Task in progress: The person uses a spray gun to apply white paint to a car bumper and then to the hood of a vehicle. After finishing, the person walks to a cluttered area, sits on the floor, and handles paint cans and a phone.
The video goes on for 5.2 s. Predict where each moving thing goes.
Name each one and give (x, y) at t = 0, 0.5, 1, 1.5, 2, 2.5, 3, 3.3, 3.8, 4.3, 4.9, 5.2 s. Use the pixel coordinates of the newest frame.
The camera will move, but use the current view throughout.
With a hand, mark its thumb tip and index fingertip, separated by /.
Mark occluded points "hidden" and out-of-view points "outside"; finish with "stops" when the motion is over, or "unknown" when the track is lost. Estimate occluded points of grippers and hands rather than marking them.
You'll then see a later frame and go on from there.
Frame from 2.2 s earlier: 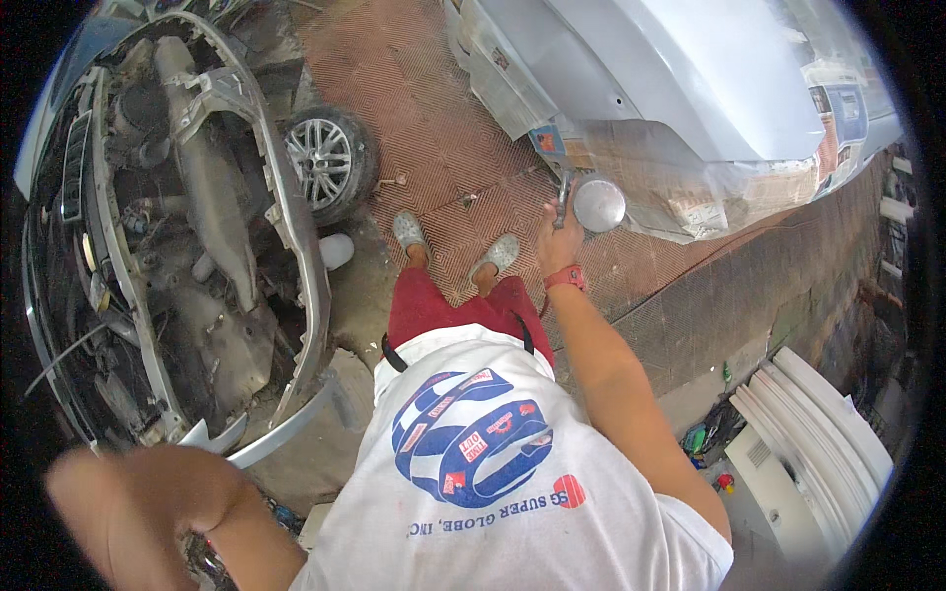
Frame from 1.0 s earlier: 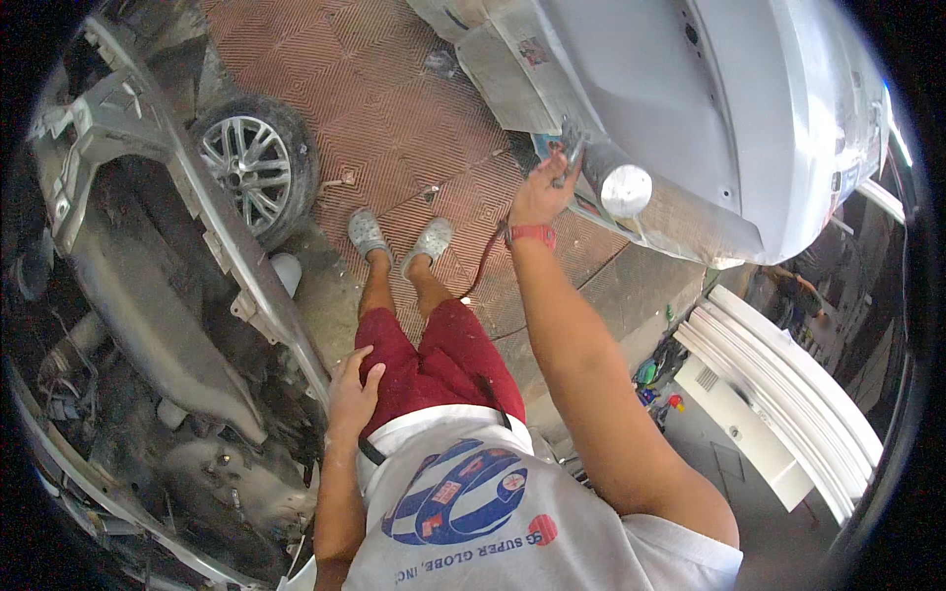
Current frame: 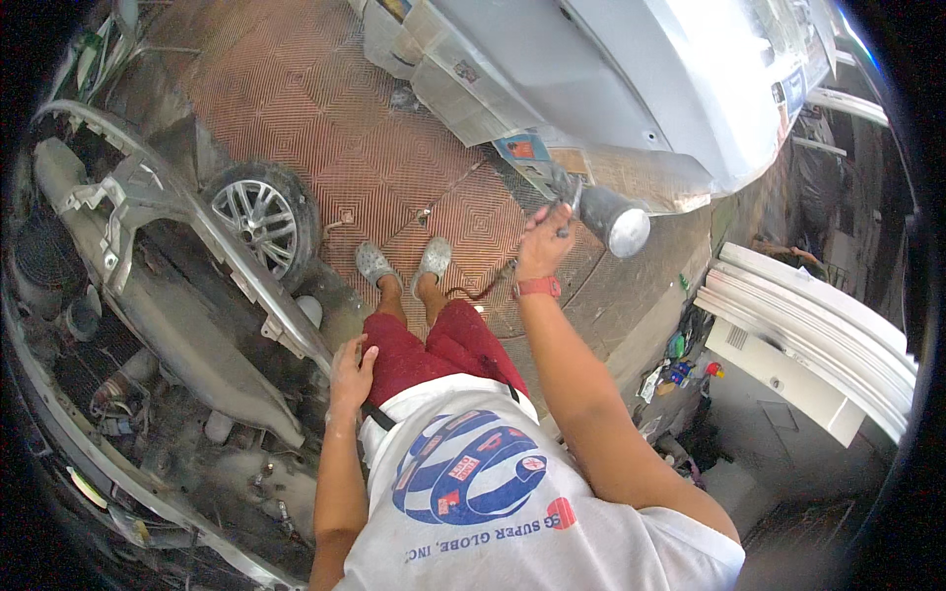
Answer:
metal spray gun with paint cup: (591, 208) (600, 187) (647, 253) (663, 191) (719, 269) (644, 67) (697, 117) (746, 253) (778, 248) (715, 40) (795, 182) (802, 252)
red air hose: (482, 290) (495, 283) (536, 318) (536, 316) (565, 354) (513, 279) (544, 301) (596, 365) (609, 365) (554, 303) (633, 350) (650, 371)
left hand: (373, 349)/(364, 337) (363, 341)/(352, 330) (344, 327)/(343, 330) (332, 318)/(332, 328) (333, 311)/(332, 320) (327, 319)/(327, 325) (333, 324)/(336, 336) (333, 307)/(331, 317) (341, 287)/(339, 295) (332, 326)/(335, 339) (337, 313)/(337, 322) (336, 296)/(335, 308)
right hand: (568, 203)/(546, 209) (567, 181)/(541, 189) (630, 241)/(601, 241) (642, 186)/(604, 193) (709, 266)/(673, 262) (613, 48)/(600, 50) (681, 113)/(643, 107) (732, 253)/(700, 251) (779, 243)/(745, 235) (698, 13)/(646, 20) (799, 175)/(759, 172) (804, 243)/(773, 248)

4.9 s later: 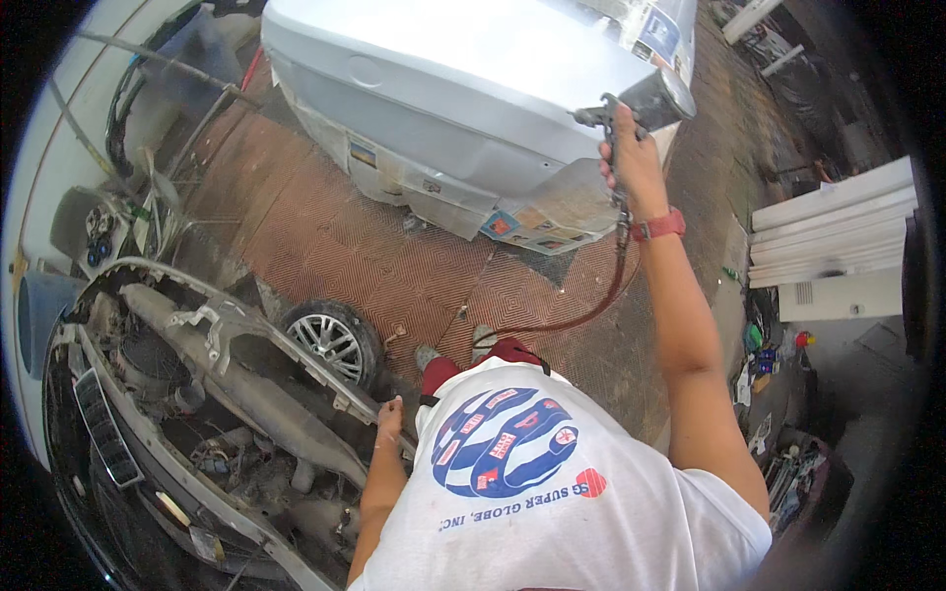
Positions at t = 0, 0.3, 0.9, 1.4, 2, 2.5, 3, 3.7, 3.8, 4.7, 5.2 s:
metal spray gun with paint cup: (628, 112) (706, 155) (700, 164) (581, 194) (595, 213) (598, 271) (499, 263) (399, 216) (417, 223) (417, 213) (347, 167)
red air hose: (579, 319) (626, 337) (634, 333) (564, 318) (489, 293) (461, 292) (405, 263) (371, 274) (382, 283) (383, 269) (357, 259)
left hand: (399, 395)/(401, 403) (393, 379)/(395, 389) (395, 387)/(398, 397) (396, 374)/(395, 381) (344, 330)/(344, 340) (299, 239)/(295, 248) (294, 185)/(291, 194) (259, 122)/(262, 121) (260, 133)/(264, 129) (252, 145)/(261, 140) (257, 156)/(267, 149)
right hand: (619, 106)/(603, 131) (698, 147)/(680, 174) (699, 165)/(670, 175) (564, 218)/(560, 194) (563, 216)/(581, 208) (582, 257)/(582, 258) (480, 245)/(475, 244) (381, 198)/(395, 204) (400, 202)/(413, 207) (400, 196)/(418, 197) (325, 172)/(337, 168)

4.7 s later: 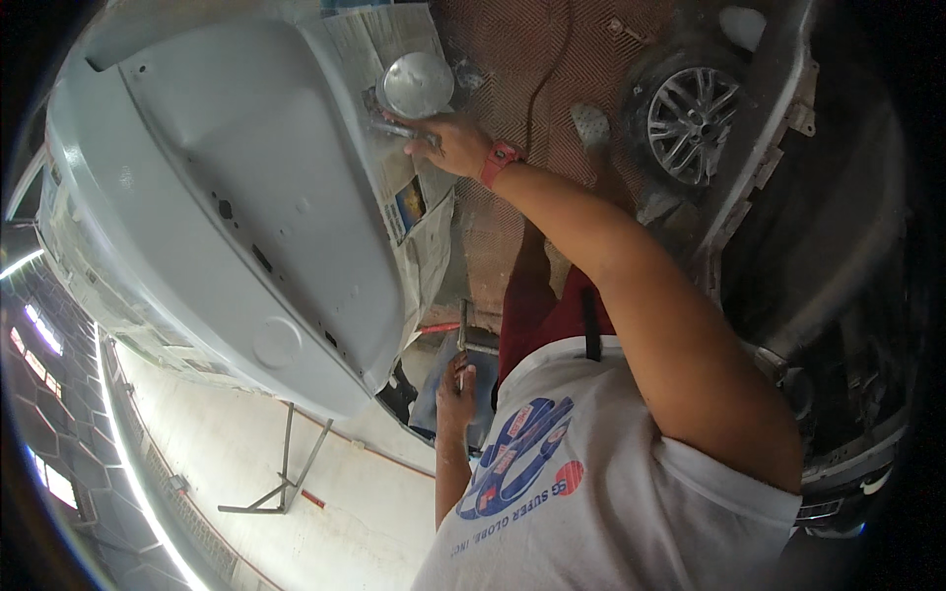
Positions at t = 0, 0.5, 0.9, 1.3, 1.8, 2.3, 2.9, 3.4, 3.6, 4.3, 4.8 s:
metal spray gun with paint cup: (411, 108) (425, 239) (393, 116) (377, 115) (373, 180) (347, 152) (289, 136) (325, 221) (274, 187) (202, 130) (150, 19)
red air hose: (535, 100) (546, 144) (563, 103) (542, 49) (541, 110) (492, 98) (446, 101) (422, 106) (442, 136) (354, 94) (453, 153)
left hand: (471, 368)/(463, 354) (477, 360)/(467, 346) (483, 359)/(475, 346) (494, 365)/(487, 353) (503, 362)/(500, 352) (510, 356)/(509, 348) (509, 343)/(510, 332) (511, 347)/(512, 339) (506, 338)/(507, 331) (514, 343)/(512, 336) (515, 345)/(514, 336)
right hand: (401, 153)/(391, 123) (446, 271)/(438, 247) (388, 173)/(381, 135) (376, 177)/(373, 132) (380, 242)/(383, 196) (350, 219)/(351, 162) (299, 212)/(324, 148) (343, 289)/(365, 242) (291, 264)/(316, 197) (218, 202)/(281, 160) (107, 73)/(172, 26)

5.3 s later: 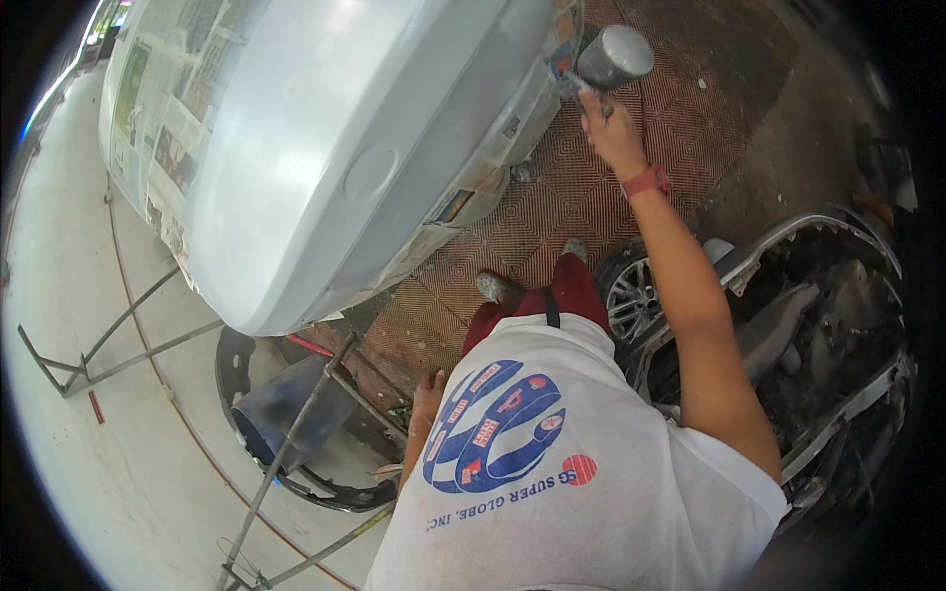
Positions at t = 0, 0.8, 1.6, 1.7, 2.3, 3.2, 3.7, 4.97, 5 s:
metal spray gun with paint cup: (600, 72) (531, 188) (442, 288) (436, 295) (424, 309) (401, 320) (347, 345) (322, 350) (324, 348)
red air hose: (653, 148) (631, 170) (534, 246) (515, 261) (447, 395) (418, 395) (398, 420) (387, 436) (388, 433)
left hand: (440, 372)/(435, 371) (448, 384)/(443, 385) (407, 380)/(406, 375) (403, 385)/(401, 380) (399, 399)/(403, 396) (419, 403)/(423, 401) (415, 391)/(419, 390) (424, 392)/(430, 391) (425, 392)/(431, 391)
right hand: (579, 92)/(581, 102) (516, 218)/(523, 205) (429, 316)/(439, 293) (420, 324)/(432, 302) (406, 335)/(416, 308) (384, 345)/(399, 321) (344, 370)/(361, 364) (322, 371)/(342, 364) (325, 369)/(345, 363)

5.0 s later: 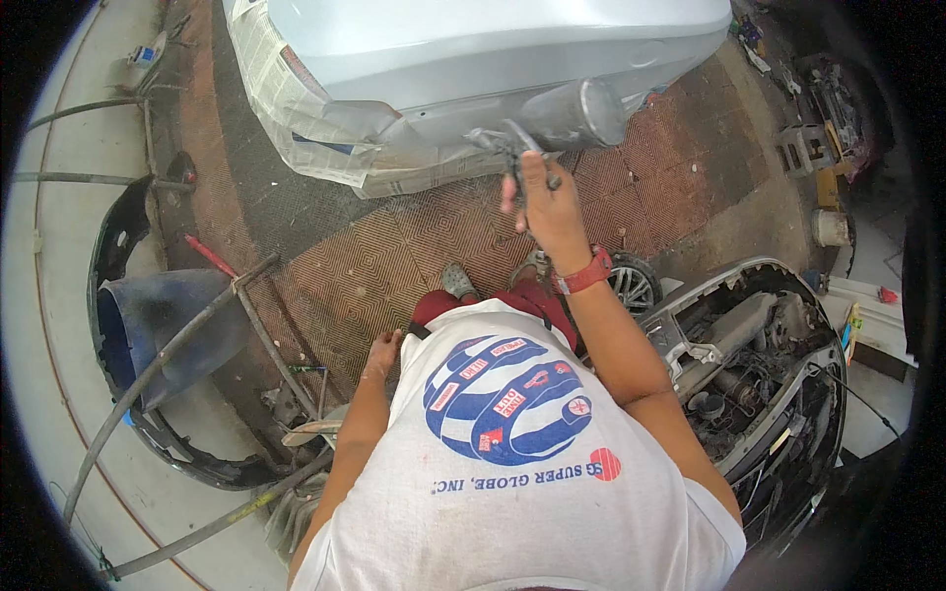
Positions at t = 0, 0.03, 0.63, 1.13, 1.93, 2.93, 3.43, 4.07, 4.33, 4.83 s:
metal spray gun with paint cup: (541, 127) (548, 126) (546, 130) (520, 94) (755, 114) (788, 56) (775, 64) (657, 37) (534, 17) outside
red air hose: (547, 293) (548, 289) (543, 294) (523, 302) (667, 261) (726, 163) (734, 213) (672, 265) (632, 245) (645, 253)
left hand: (400, 329)/(398, 333) (400, 329)/(399, 333) (438, 290)/(430, 288) (520, 273)/(527, 282) (535, 263)/(525, 258) (658, 202)/(652, 197) (613, 228)/(598, 242) (541, 271)/(531, 278) (520, 277)/(514, 283) (526, 277)/(524, 285)
right hand: (528, 150)/(508, 173) (533, 150)/(514, 174) (517, 157)/(504, 177) (496, 111)/(484, 147) (754, 110)/(731, 135) (781, 43)/(770, 59) (771, 63)/(758, 81) (653, 48)/(641, 86) (519, 36)/(520, 77) outside/(567, 37)

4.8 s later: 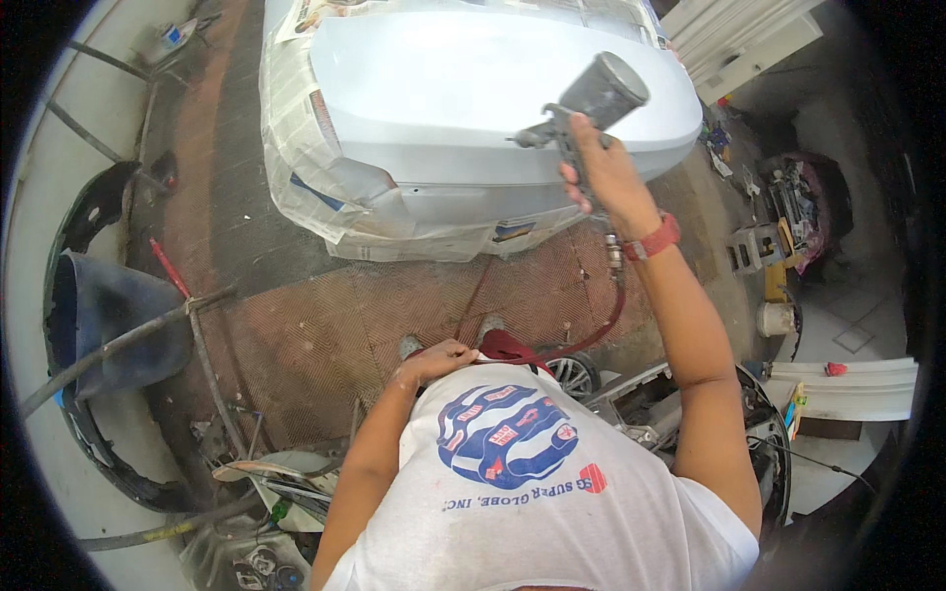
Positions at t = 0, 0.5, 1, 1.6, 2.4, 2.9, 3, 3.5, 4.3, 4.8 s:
metal spray gun with paint cup: (576, 117) (715, 146) (745, 148) (743, 110) (469, 8) outside outside (499, 19) outside (545, 13)
red air hose: (591, 340) (673, 328) (711, 285) (705, 237) (630, 177) (588, 135) (594, 129) (639, 156) (644, 136) (659, 157)
left hand: (477, 356)/(472, 363) (544, 332)/(540, 334) (611, 301)/(601, 304) (615, 286)/(603, 287) (576, 270)/(579, 287) (562, 256)/(571, 268) (563, 251)/(571, 262) (574, 241)/(575, 254) (586, 232)/(584, 238) (584, 235)/(576, 246)
right hand: (573, 114)/(560, 150) (712, 144)/(703, 173) (740, 145)/(730, 164) (743, 102)/(721, 112) (470, 9)/(484, 52) outside outside (512, 25)/(538, 64) outside/(529, 9) (555, 18)/(571, 54)

